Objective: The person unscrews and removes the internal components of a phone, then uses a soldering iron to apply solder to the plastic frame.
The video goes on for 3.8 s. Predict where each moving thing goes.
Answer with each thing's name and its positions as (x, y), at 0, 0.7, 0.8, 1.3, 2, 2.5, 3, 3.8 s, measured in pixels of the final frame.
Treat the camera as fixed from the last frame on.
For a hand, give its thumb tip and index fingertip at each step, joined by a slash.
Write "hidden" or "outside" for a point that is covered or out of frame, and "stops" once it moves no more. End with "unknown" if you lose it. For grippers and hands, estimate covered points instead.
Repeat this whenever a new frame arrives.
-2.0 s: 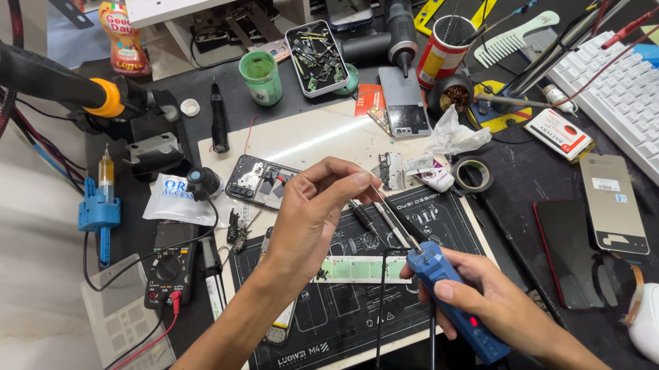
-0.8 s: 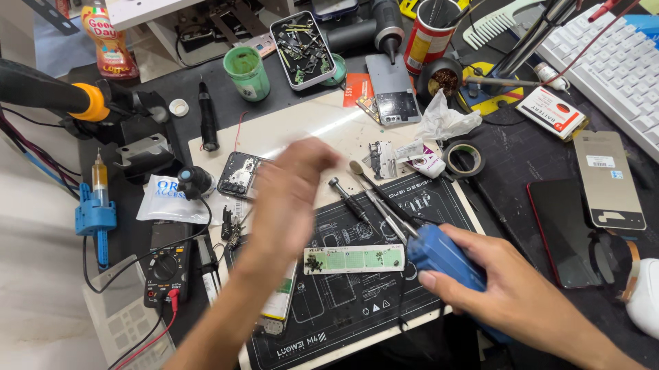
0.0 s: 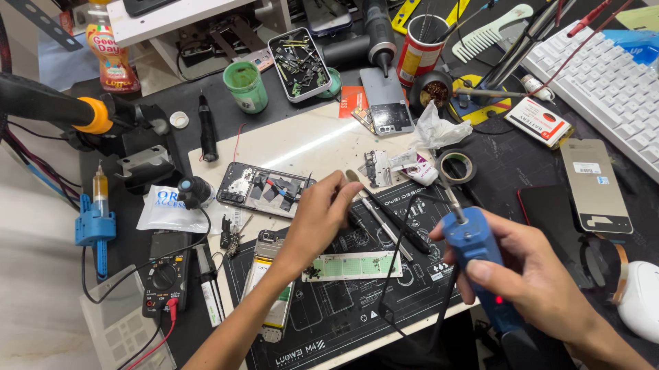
blue electric tool with metal rod tip: (484, 267) (443, 239) (437, 240) (420, 256) (419, 257) stops
black plastic phone frame: (420, 288) (374, 223) (357, 210) (352, 214) stops
left hand: (357, 188)/(351, 203) (351, 172)/(379, 153) (329, 161)/(361, 140) (326, 164)/(361, 144) (330, 166)/(365, 148) stops
right hand: (470, 268)/(445, 235) (433, 242)/(415, 208) (419, 254)/(410, 217) (399, 276)/(412, 228) (399, 277)/(411, 229) (398, 278)/(410, 231) (400, 278)/(412, 230) (398, 281)/(408, 239)

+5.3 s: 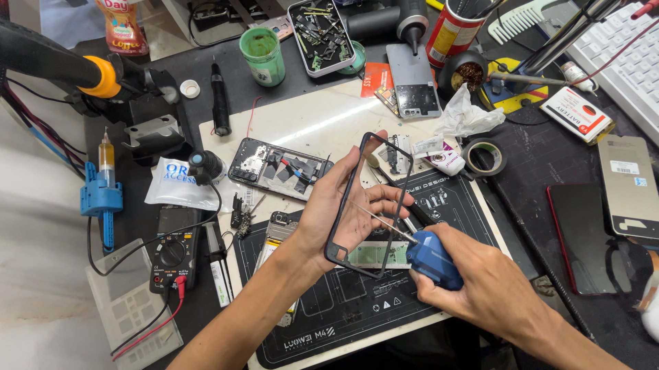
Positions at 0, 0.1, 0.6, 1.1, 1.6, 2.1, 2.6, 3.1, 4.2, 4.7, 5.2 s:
blue electric tool with metal rod tip: (435, 259) (436, 258) (432, 264) (431, 264) (431, 265) (429, 266) (428, 267) (426, 271) stops
right hand: (416, 279)/(425, 236) (415, 279)/(426, 235) (415, 282)/(423, 240) (418, 285)/(423, 239) (416, 285)/(421, 240) (414, 288)/(419, 242) (413, 288)/(418, 243) (413, 294)/(417, 240) (413, 299)/(414, 249) stops

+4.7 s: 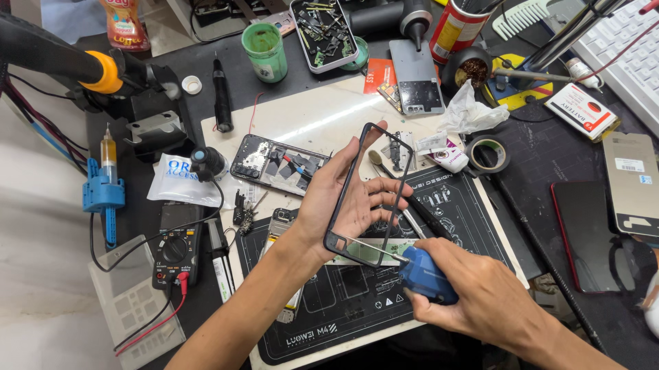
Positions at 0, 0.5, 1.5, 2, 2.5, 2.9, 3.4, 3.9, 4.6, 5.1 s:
blue electric tool with metal rod tip: (427, 274) (428, 270) (441, 252) (438, 257) (434, 272) (456, 257) (436, 277) (434, 280) (471, 266) (450, 300)
black plastic phone frame: (369, 194) (369, 195) (376, 200) (375, 198) (362, 190) (356, 181) (363, 186) (361, 186) (364, 183) (383, 217)
left hand: (351, 140)/(387, 124) (354, 141)/(388, 123) (360, 146)/(396, 128) (358, 145)/(393, 129) (342, 134)/(376, 122) (331, 126)/(368, 111) (344, 129)/(380, 114) (342, 130)/(378, 110) (324, 135)/(344, 110) (349, 171)/(360, 140)
right hand: (414, 298)/(416, 247) (415, 294)/(418, 244) (420, 272)/(434, 223) (420, 277)/(431, 229) (421, 294)/(419, 243) (441, 280)/(431, 243) (426, 302)/(416, 249) (425, 305)/(417, 252) (430, 288)/(442, 251) (406, 300)/(424, 272)

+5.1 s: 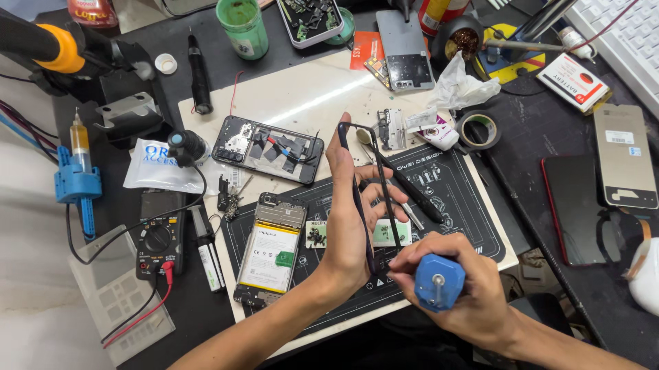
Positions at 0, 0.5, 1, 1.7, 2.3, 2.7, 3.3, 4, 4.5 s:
blue electric tool with metal rod tip: (440, 282) (411, 283) (399, 288) (458, 206) (453, 236) (456, 242) (478, 197) (472, 180) (450, 193)
black plastic phone frame: (372, 200) (369, 204) (381, 204) (343, 170) (344, 175) (375, 158) (421, 178) (436, 230) (405, 235)
left hand: (335, 153)/(346, 120) (340, 159)/(351, 135) (358, 148)/(406, 189) (285, 119)/(314, 71) (282, 123)/(320, 91) (383, 172)/(273, 88) (446, 231)/(401, 179) (428, 195)/(394, 124) (391, 170)/(424, 147)
right hand: (396, 283)/(414, 255) (386, 285)/(393, 258) (384, 295)/(382, 269) (429, 196)/(436, 174) (424, 221)/(427, 194) (438, 206)/(431, 189) (464, 164)/(462, 151) (437, 191)/(453, 170) (418, 203)/(437, 177)

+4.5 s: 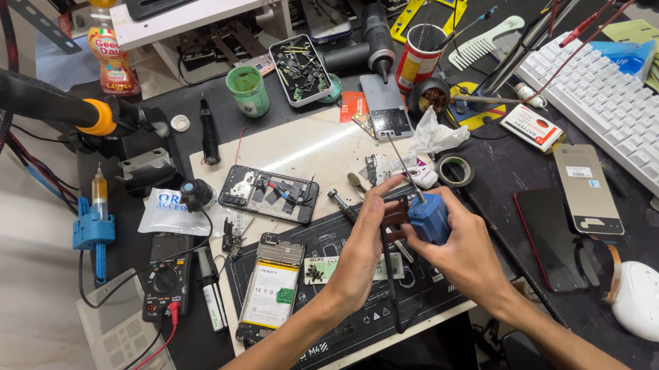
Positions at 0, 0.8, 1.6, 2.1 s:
blue electric tool with metal rod tip: (429, 219) (424, 256) stops
black plastic phone frame: (392, 259) (359, 245) (358, 255) (356, 254)
left hand: (375, 200)/(403, 180) (335, 171)/(385, 185) (350, 182)/(398, 199) (351, 180)/(399, 199)
right hand: (403, 230)/(418, 206) (406, 275)/(407, 229) (407, 272)/(418, 237) (407, 272)/(417, 235)

